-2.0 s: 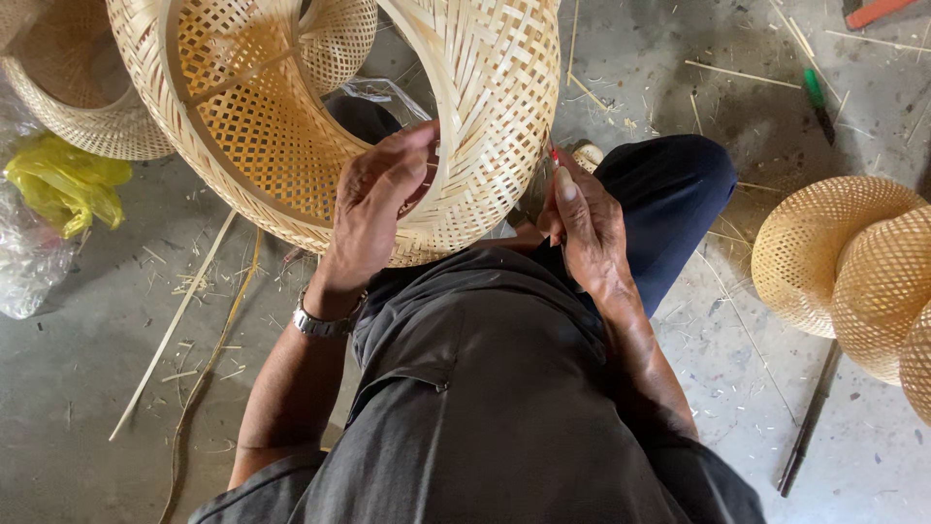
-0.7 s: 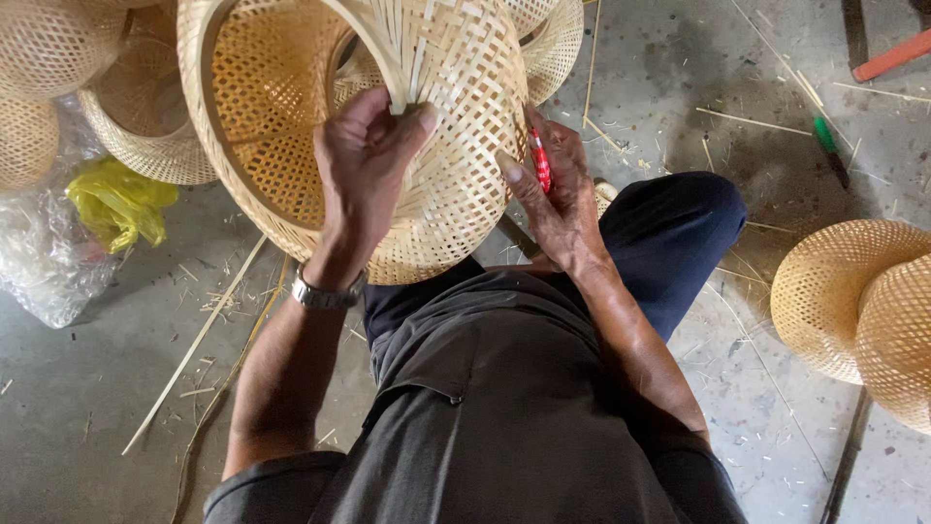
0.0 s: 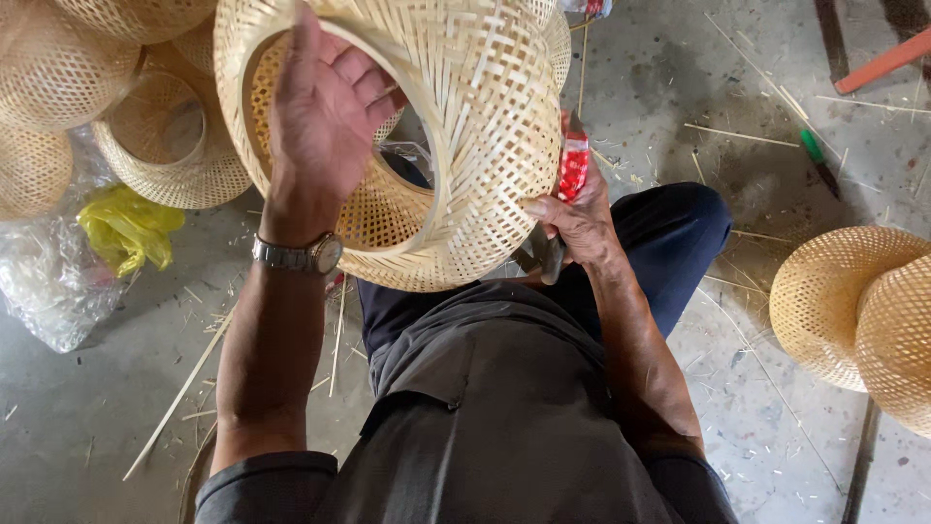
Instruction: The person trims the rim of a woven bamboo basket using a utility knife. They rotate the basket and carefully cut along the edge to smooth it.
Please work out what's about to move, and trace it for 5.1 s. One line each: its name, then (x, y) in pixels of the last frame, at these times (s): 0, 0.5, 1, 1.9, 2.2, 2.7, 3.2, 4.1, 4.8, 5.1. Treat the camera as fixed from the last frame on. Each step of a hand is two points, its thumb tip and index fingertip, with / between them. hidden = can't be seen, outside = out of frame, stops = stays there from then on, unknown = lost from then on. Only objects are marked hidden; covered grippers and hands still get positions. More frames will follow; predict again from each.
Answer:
large woven bamboo basket: (388, 124) (331, 76) (326, 86) (331, 118) (345, 120) (371, 124) (384, 114) (316, 104) (317, 91) (301, 97)
knife with red-wrapped blade: (567, 189) (569, 198) (562, 186) (538, 194) (543, 204) (583, 181) (584, 208) (504, 203) (546, 250) (587, 173)
left hand: (308, 18)/(375, 17) (361, 40)/(380, 22) (406, 97)/(420, 70) (426, 174)/(388, 102) (435, 178)/(395, 109) (478, 172)/(430, 90) (425, 138)/(429, 91) (451, 181)/(453, 156) (407, 150)/(419, 124) (386, 133)/(409, 108)
right hand: (526, 201)/(552, 125) (551, 175)/(545, 147) (524, 176)/(540, 132) (480, 195)/(524, 117) (486, 208)/(529, 130) (585, 186)/(583, 146) (579, 202)/(583, 167) (480, 203)/(501, 118) (539, 184)/(530, 131) (567, 180)/(585, 107)

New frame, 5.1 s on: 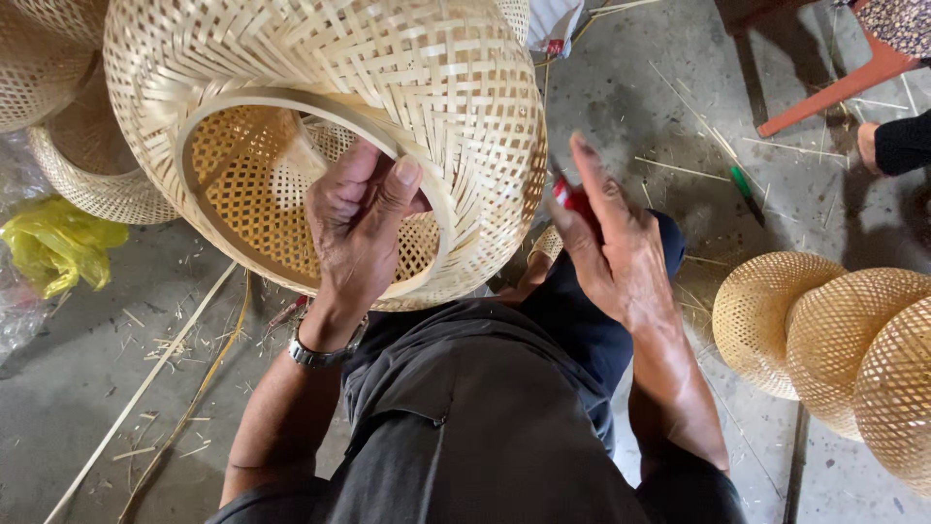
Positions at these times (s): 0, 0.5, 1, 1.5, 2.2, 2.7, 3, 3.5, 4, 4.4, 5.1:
large woven bamboo basket: (324, 131) (320, 136) (328, 154) (387, 170) (394, 181) (397, 182) (398, 182) (399, 187) (401, 192) (388, 194) (373, 160)
knife with red-wrapped blade: (579, 208) (540, 226) (576, 240) (586, 215) (585, 224) (609, 171) (608, 171) (604, 180) (603, 187) (599, 190) (568, 234)
left hand: (406, 168)/(423, 145) (430, 174)/(438, 145) (435, 179)/(444, 152) (444, 190)/(456, 177) (474, 235)/(455, 172) (472, 244)/(436, 167) (469, 248)/(431, 172) (469, 249)/(434, 175) (468, 265)/(430, 182) (464, 263)/(442, 193) (454, 247)/(430, 175)
right hand: (560, 213)/(578, 151) (519, 236)/(507, 154) (515, 237)/(481, 209) (536, 198)/(552, 151) (534, 214)/(532, 180) (546, 187)/(530, 171) (532, 201)/(525, 173) (520, 205)/(524, 178) (534, 203)/(530, 182) (535, 200)/(528, 181) (521, 234)/(553, 166)

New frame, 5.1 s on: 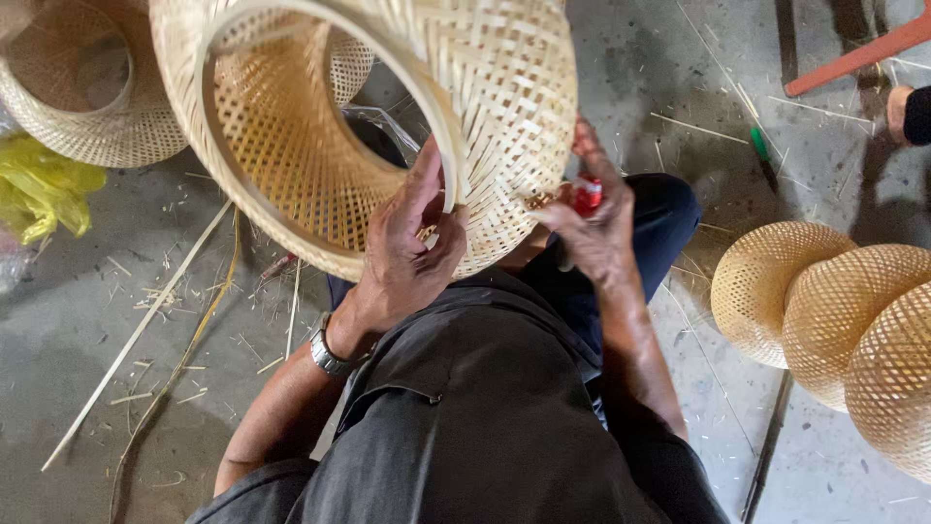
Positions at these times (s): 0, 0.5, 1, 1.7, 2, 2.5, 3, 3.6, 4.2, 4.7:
knife with red-wrapped blade: (582, 204) (575, 204) (572, 212) (567, 215) (567, 215) (567, 214) (573, 238) (554, 231) (558, 229) (562, 235)
left hand: (455, 213)/(433, 128) (471, 202)/(445, 131) (469, 193)/(449, 140) (460, 207)/(410, 121) (468, 209)/(408, 126) (465, 209)/(411, 140) (461, 212)/(410, 145) (452, 216)/(410, 148) stops
right hand: (530, 201)/(572, 124) (528, 209)/(565, 131) (525, 218)/(564, 130) (508, 217)/(564, 131) (509, 216)/(565, 130) (507, 217)/(563, 132) (494, 233)/(519, 178) (490, 245)/(503, 190) (487, 243)/(487, 191) (490, 234)/(505, 166)

